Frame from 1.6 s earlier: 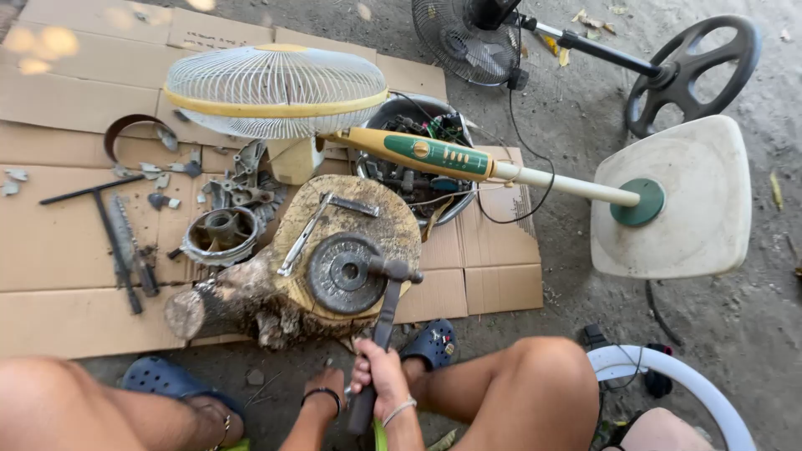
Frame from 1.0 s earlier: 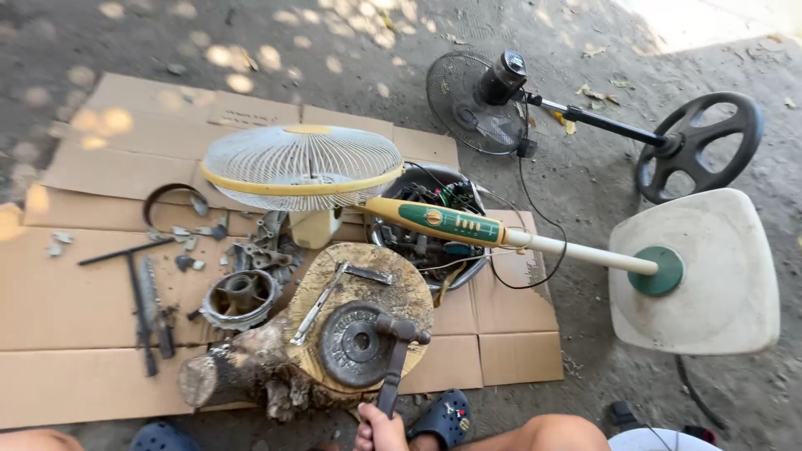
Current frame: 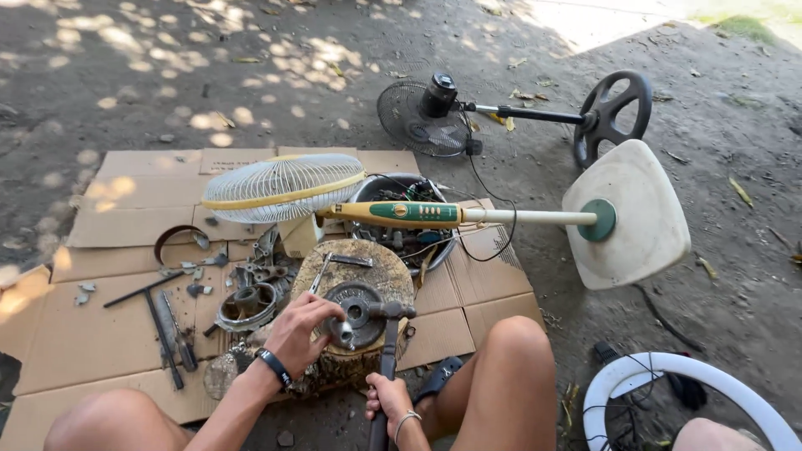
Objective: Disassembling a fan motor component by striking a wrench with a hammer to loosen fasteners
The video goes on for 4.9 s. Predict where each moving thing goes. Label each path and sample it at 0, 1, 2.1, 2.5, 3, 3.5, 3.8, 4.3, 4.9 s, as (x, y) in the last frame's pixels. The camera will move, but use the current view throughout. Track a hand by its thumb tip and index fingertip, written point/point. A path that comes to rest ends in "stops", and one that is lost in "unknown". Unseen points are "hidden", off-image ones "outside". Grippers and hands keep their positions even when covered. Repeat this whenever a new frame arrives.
ball-peen hammer with dark handle: (388, 355) (399, 350) (398, 349) (396, 341) (393, 343) (393, 339) (397, 334) (396, 344) (396, 343)
small cast metal motor part: (342, 331) (362, 330) (349, 310) (356, 302) stops
left hand: (331, 331)/(342, 318) (358, 341)/(368, 320) (351, 322)/(350, 302) (354, 313)/(352, 297) (353, 312)/(353, 296) (353, 315)/(354, 297) (352, 314)/(354, 299) (348, 313)/(354, 299) (343, 318)/(354, 294)
right hand: (373, 377)/(374, 384) (381, 369)/(379, 374) (381, 363)/(383, 372) (385, 350)/(391, 361) (384, 365)/(384, 363) (380, 345)/(382, 364) (387, 343)/(386, 353) (387, 360)/(387, 371) (388, 359)/(388, 371)

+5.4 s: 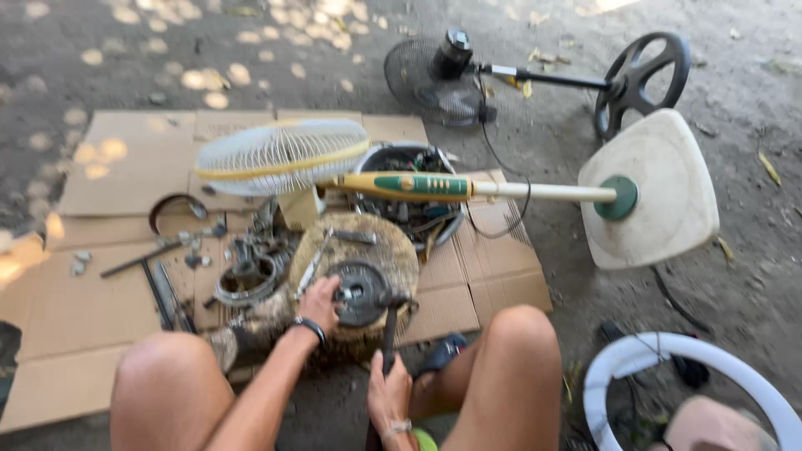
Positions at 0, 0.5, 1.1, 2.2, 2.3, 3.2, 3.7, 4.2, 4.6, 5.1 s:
ball-peen hammer with dark handle: (388, 342) (384, 343) (384, 345) (383, 342) (383, 344) (384, 344) (379, 341) (391, 311) (377, 317) (382, 323)
silver locking pliers: (313, 261) (313, 261) (313, 261) (313, 261) (313, 261) (316, 281) (303, 276) (315, 296) (309, 308) (326, 308)
left hand: (333, 308)/(335, 291) (334, 300)/(337, 282) (340, 299)/(339, 280) (311, 292)/(302, 276) (308, 296)/(301, 280) (305, 263)/(320, 288) (309, 289)/(304, 284) (314, 316)/(311, 306) (324, 324)/(315, 313) (335, 319)/(327, 313)
right hand: (379, 358)/(379, 366) (373, 354)/(370, 365) (374, 352)/(368, 366) (374, 354)/(366, 368) (374, 353)/(366, 367) (374, 353)/(367, 371) (370, 347)/(362, 364) (378, 318)/(378, 327) (368, 327)/(370, 331) (373, 333)/(375, 347)

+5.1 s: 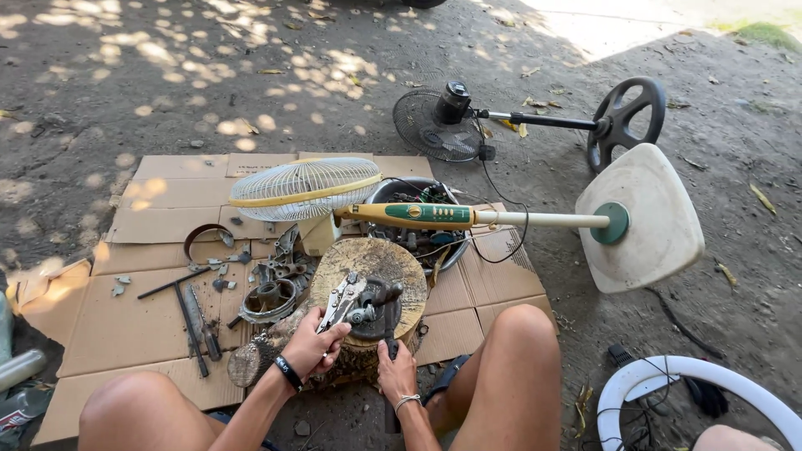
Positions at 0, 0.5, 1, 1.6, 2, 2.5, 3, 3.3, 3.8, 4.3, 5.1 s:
ball-peen hammer with dark handle: (390, 333) (388, 335) (385, 334) (382, 334) (381, 335) (383, 335) (384, 335) (383, 334) (381, 337) (409, 320) (402, 325)
silver locking pliers: (340, 304) (353, 306) (353, 304) (344, 299) (350, 302) (357, 303) (349, 295) (348, 294) (349, 297) (361, 307) (362, 314)
small cast metal motor part: (362, 313) (362, 313) (362, 313) (362, 313) (362, 313) (362, 313) (362, 313) (362, 313) (364, 307) (371, 290) (371, 296)
left hand: (346, 324)/(338, 320) (361, 331)/(352, 322) (365, 324)/(360, 327) (353, 317)/(348, 320) (358, 324)/(351, 321) (366, 323)/(365, 323) (356, 306)/(352, 315) (353, 302)/(352, 310) (355, 309)/(352, 317) (369, 326)/(373, 330) (372, 327)/(375, 334)
right hand: (382, 343)/(384, 357) (378, 344)/(381, 351) (375, 344)/(379, 352) (375, 345)/(378, 352) (373, 346)/(379, 347) (375, 346)/(380, 350) (376, 346)/(379, 354) (376, 346)/(380, 356) (374, 348)/(380, 350) (398, 333)/(397, 340) (401, 347)/(410, 359)

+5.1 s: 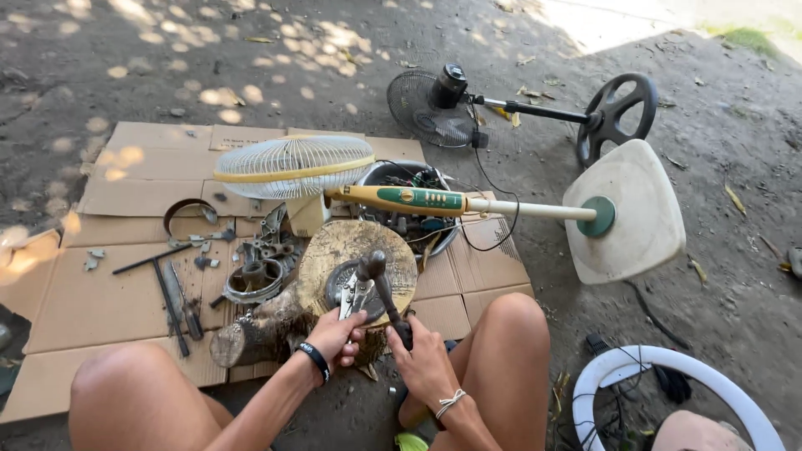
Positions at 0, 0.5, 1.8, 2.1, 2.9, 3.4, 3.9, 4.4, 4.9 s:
ball-peen hammer with dark handle: (392, 311) (401, 297) (381, 323) (385, 315) (398, 313) (412, 297) (386, 322) (397, 317) (378, 321)
silver locking pliers: (351, 298) (352, 292) (345, 312) (345, 300) (341, 292) (347, 293) (337, 298) (316, 280) (312, 281)
small cast metal motor part: (360, 281) (362, 273) hidden (354, 283) (356, 274) (359, 276) (352, 279) (344, 284) (344, 284)
left hand: (360, 312)/(363, 318) (360, 313)/(359, 320) (356, 320)/(353, 327) (353, 315)/(352, 321) (345, 312)/(343, 317) (351, 317)/(350, 321) (341, 320)/(340, 324) (320, 301)/(319, 303) (319, 299)/(316, 302)
right hand: (390, 332)/(399, 344) (391, 319)/(396, 317) (385, 340)/(391, 346) (383, 335)/(387, 336) (392, 329)/(398, 337) (395, 315)/(395, 320) (382, 339)/(391, 341) (389, 329)/(390, 346) (374, 330)/(378, 345)

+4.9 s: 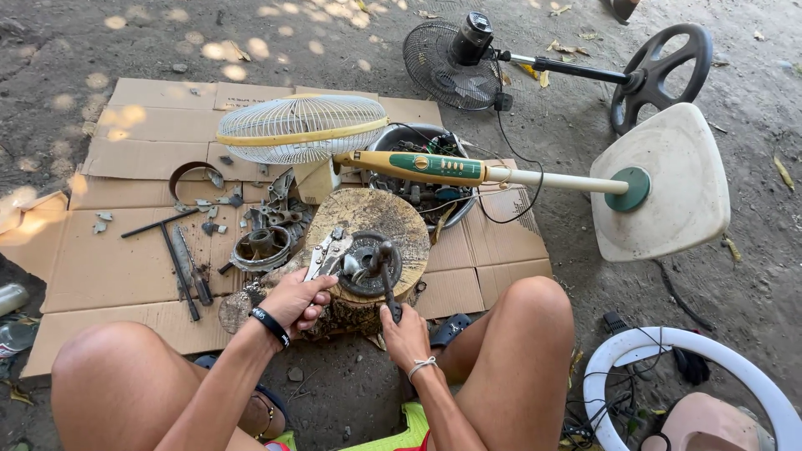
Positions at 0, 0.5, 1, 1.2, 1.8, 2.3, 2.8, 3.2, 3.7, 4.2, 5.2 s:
ball-peen hammer with dark handle: (391, 301) (411, 294) (417, 300) (420, 299) (420, 296) (419, 299) (429, 300) (421, 299) (389, 301) (392, 305) (392, 319)
silver locking pliers: (325, 258) (330, 257) (363, 262) (360, 260) (356, 259) (375, 257) (389, 253) (349, 250) (341, 273) stops
small cast metal motor part: (351, 264) (351, 264) (351, 264) (351, 264) (351, 264) (351, 264) (351, 264) (375, 262) stops
left hand: (332, 277)/(328, 280) (341, 273)/(333, 277) (371, 281)/(365, 281) (368, 281)/(361, 282) (366, 278)/(358, 279) (384, 278)/(373, 279) (396, 273)/(388, 272) (352, 274)/(346, 274) (337, 299)/(334, 297) (346, 297)/(343, 296) (350, 296)/(348, 296)
right hand: (387, 309)/(391, 324) (402, 302)/(402, 318) (410, 301)/(403, 314) (412, 299)/(406, 313) (411, 298)/(406, 311) (410, 298)/(404, 311) (420, 298)/(414, 311) (413, 298)/(406, 310) (383, 308)/(380, 320) (384, 312)/(384, 323) (385, 332)/(390, 343)

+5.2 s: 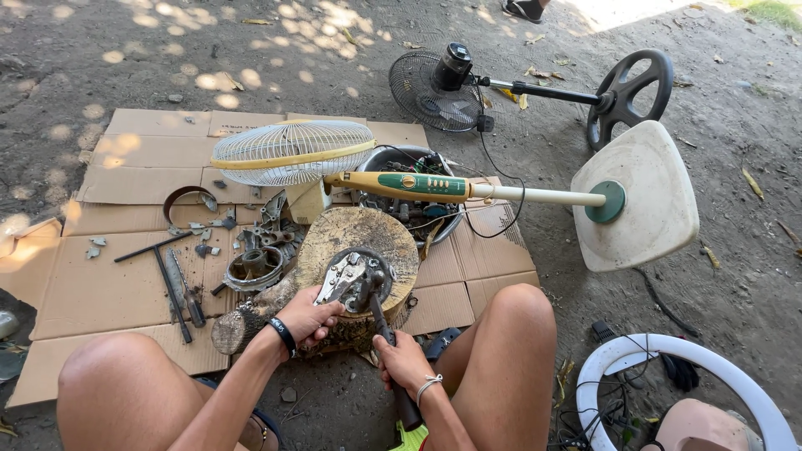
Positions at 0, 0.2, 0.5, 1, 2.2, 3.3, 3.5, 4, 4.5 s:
silver locking pliers: (337, 281) (337, 278) (334, 280) (333, 279) (331, 279) (326, 277) (329, 279) (322, 277) (312, 258)
left hand: (341, 305)/(339, 305) (339, 303)/(338, 304) (337, 304)/(336, 305) (338, 302)/(337, 302) (332, 304)/(329, 300) (326, 302)/(323, 299) (328, 302)/(325, 298) (317, 306)/(316, 302) (316, 289)/(315, 282)
right hand: (376, 339)/(381, 350) (375, 341)/(380, 353) (371, 346)/(375, 357) (375, 331)/(375, 341) (377, 320)/(375, 333) (366, 329)/(369, 346) (370, 326)/(370, 342) stops

